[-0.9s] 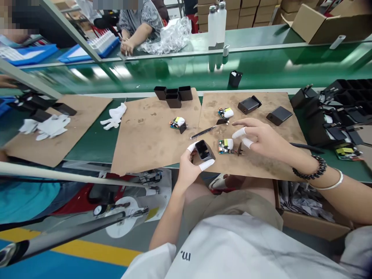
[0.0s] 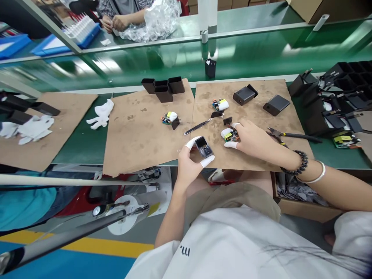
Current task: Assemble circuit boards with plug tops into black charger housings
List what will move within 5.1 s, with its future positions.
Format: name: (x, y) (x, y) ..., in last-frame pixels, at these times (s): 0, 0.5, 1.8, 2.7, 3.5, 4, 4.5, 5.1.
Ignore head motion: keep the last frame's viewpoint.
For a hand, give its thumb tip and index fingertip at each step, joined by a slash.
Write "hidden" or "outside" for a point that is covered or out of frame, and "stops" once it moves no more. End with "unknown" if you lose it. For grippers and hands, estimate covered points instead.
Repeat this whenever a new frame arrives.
black charger housing: (203, 147) (206, 148) (231, 167) (231, 167) (231, 165) (230, 155) (232, 149) (246, 143)
circuit board with plug top: (230, 134) (225, 132) (246, 167) (243, 168) (235, 164) (236, 151) (234, 143) (251, 140)
left hand: (212, 156)/(200, 138) (216, 158)/(202, 140) (240, 174)/(234, 149) (235, 173)/(233, 151) (237, 176)/(230, 153) (238, 161)/(229, 144) (233, 156)/(228, 141) (207, 152)/(205, 143)
right hand: (229, 143)/(233, 133) (228, 142)/(221, 132) (248, 180)/(251, 157) (245, 179)/(245, 154) (246, 177)/(238, 137) (245, 151)/(238, 146) (237, 151)/(232, 149) (246, 151)/(242, 143)

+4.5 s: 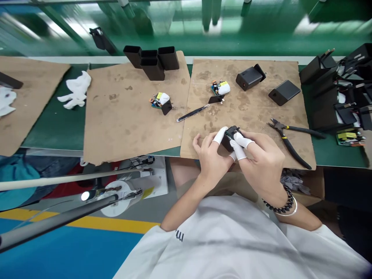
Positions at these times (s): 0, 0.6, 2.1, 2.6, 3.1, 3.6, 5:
black charger housing: (230, 140) (254, 122) (284, 143) hidden hidden hidden hidden
circuit board with plug top: (233, 134) (255, 130) hidden hidden hidden (256, 157) hidden
left hand: (230, 148)/(226, 131) (202, 142)/(200, 132) (236, 143)/(235, 118) (253, 161)/(244, 130) (260, 166)/(237, 138) (223, 142)/(232, 144) (199, 136)/(201, 137)
right hand: (236, 143)/(230, 141) (246, 144)/(243, 135) (248, 145)/(244, 138) (253, 144)/(250, 141) (261, 151)/(250, 151) (256, 144)/(247, 146) (212, 47)/(214, 32)

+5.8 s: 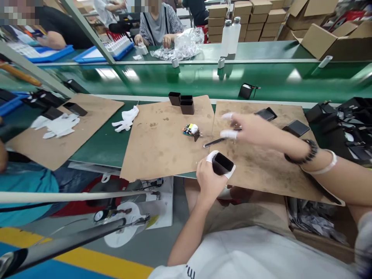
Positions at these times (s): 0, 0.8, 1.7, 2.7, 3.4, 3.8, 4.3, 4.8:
black charger housing: (222, 164) (216, 164) (244, 181) (250, 168) (260, 177) (260, 177) (258, 179) (255, 182)
circuit board with plug top: hidden (235, 132) (293, 189) (286, 174) (298, 187) (295, 186) (291, 188) (293, 192)
left hand: (229, 166)/(216, 153) (226, 163)/(212, 152) (281, 204)/(258, 168) (264, 183)/(265, 161) (274, 189)/(285, 166) (276, 188)/(288, 167) (271, 189)/(285, 169) (272, 190)/(283, 171)
right hand: (221, 137)/(222, 126) (241, 136)/(234, 128) (292, 216)/(296, 176) (280, 187)/(285, 164) (291, 196)/(300, 175) (288, 196)/(299, 176) (286, 199)/(294, 176) (289, 205)/(295, 188)

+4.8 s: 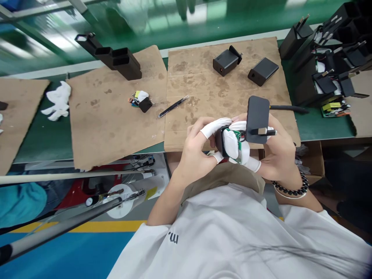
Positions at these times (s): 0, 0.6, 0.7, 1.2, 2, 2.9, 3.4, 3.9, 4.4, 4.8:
black charger housing: (221, 142) (220, 144) (221, 144) (222, 146) (223, 147) (232, 151) (229, 163) (222, 133) (215, 127) (229, 119)
circuit board with plug top: (233, 144) (232, 145) (233, 145) (240, 146) (238, 147) (233, 149) (230, 159) (227, 126) (220, 124) (239, 116)
left hand: (224, 146)/(229, 123) (220, 149)/(229, 125) (222, 152)/(230, 127) (228, 155)/(231, 127) (228, 154)/(232, 129) (241, 169)/(234, 136) (231, 190)/(235, 150) (225, 141)/(220, 118) (212, 139)/(207, 120) (196, 131)/(190, 118)
right hand: (231, 158)/(232, 139) (231, 160)/(229, 138) (230, 159)/(228, 133) (237, 169)/(239, 128) (236, 168)/(238, 131) (241, 168)/(263, 106) (247, 146)/(241, 130) (237, 128)/(235, 127) (218, 135)/(216, 127) (225, 130)/(223, 121)

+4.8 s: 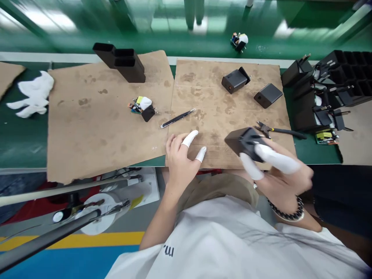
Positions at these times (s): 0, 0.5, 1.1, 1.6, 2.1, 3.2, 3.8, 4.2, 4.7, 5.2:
black charger housing: (241, 143) (229, 149) (232, 151) (229, 152) (250, 147) (304, 141) (276, 171) (241, 185) (214, 178) outside
circuit board with plug top: (251, 142) hidden hidden hidden hidden hidden hidden (283, 206) (235, 182) outside
circuit board with plug top: (239, 41) (239, 41) (239, 41) (239, 41) (189, 36) (187, 90) (180, 97) stops
left hand: (200, 147)/(197, 133) (227, 149)/(229, 141) (227, 153)/(228, 138) (223, 154)/(224, 135) (190, 53)/(188, 32) (193, 84)/(185, 87) (258, 172)/(249, 137) (228, 172)/(221, 141) (207, 154)/(218, 160) (193, 152)/(197, 140)
right hand: (234, 152)/(235, 145) (224, 155)/(223, 142) (221, 153)/(217, 147) (222, 154)/(215, 147) (233, 142)/(234, 135) (268, 132)/(266, 125) (269, 139)/(253, 136) (251, 164)/(237, 150) (231, 180)/(228, 153) outside/(243, 10)

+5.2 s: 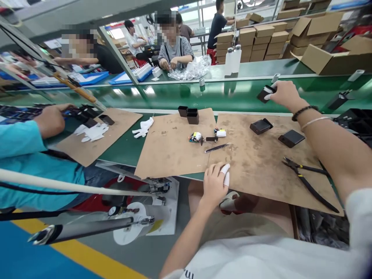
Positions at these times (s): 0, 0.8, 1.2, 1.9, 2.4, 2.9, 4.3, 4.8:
black charger housing: (265, 95) (253, 107) stops
circuit board with plug top: (270, 90) (254, 102) stops
circuit board with plug top: (220, 133) (223, 129) (224, 129) (254, 129) (285, 173) (294, 173) (285, 184) (280, 185)
black charger housing: (193, 119) (193, 119) (194, 117) (242, 165) (245, 170) (251, 170) (262, 179) (259, 180)
left hand: (226, 173)/(229, 165) (207, 143)/(209, 137) (197, 121)/(198, 119) (246, 180)/(236, 147) (253, 179)/(242, 163) (258, 182)/(241, 159) (266, 186)/(275, 167) (259, 185)/(272, 169)
right hand: (263, 87)/(264, 92) (230, 131)/(223, 130) (224, 135)/(227, 131) (256, 131)/(249, 129) (284, 180)/(284, 165) (295, 180)/(290, 167) (276, 198)/(295, 176) (273, 196)/(285, 177)

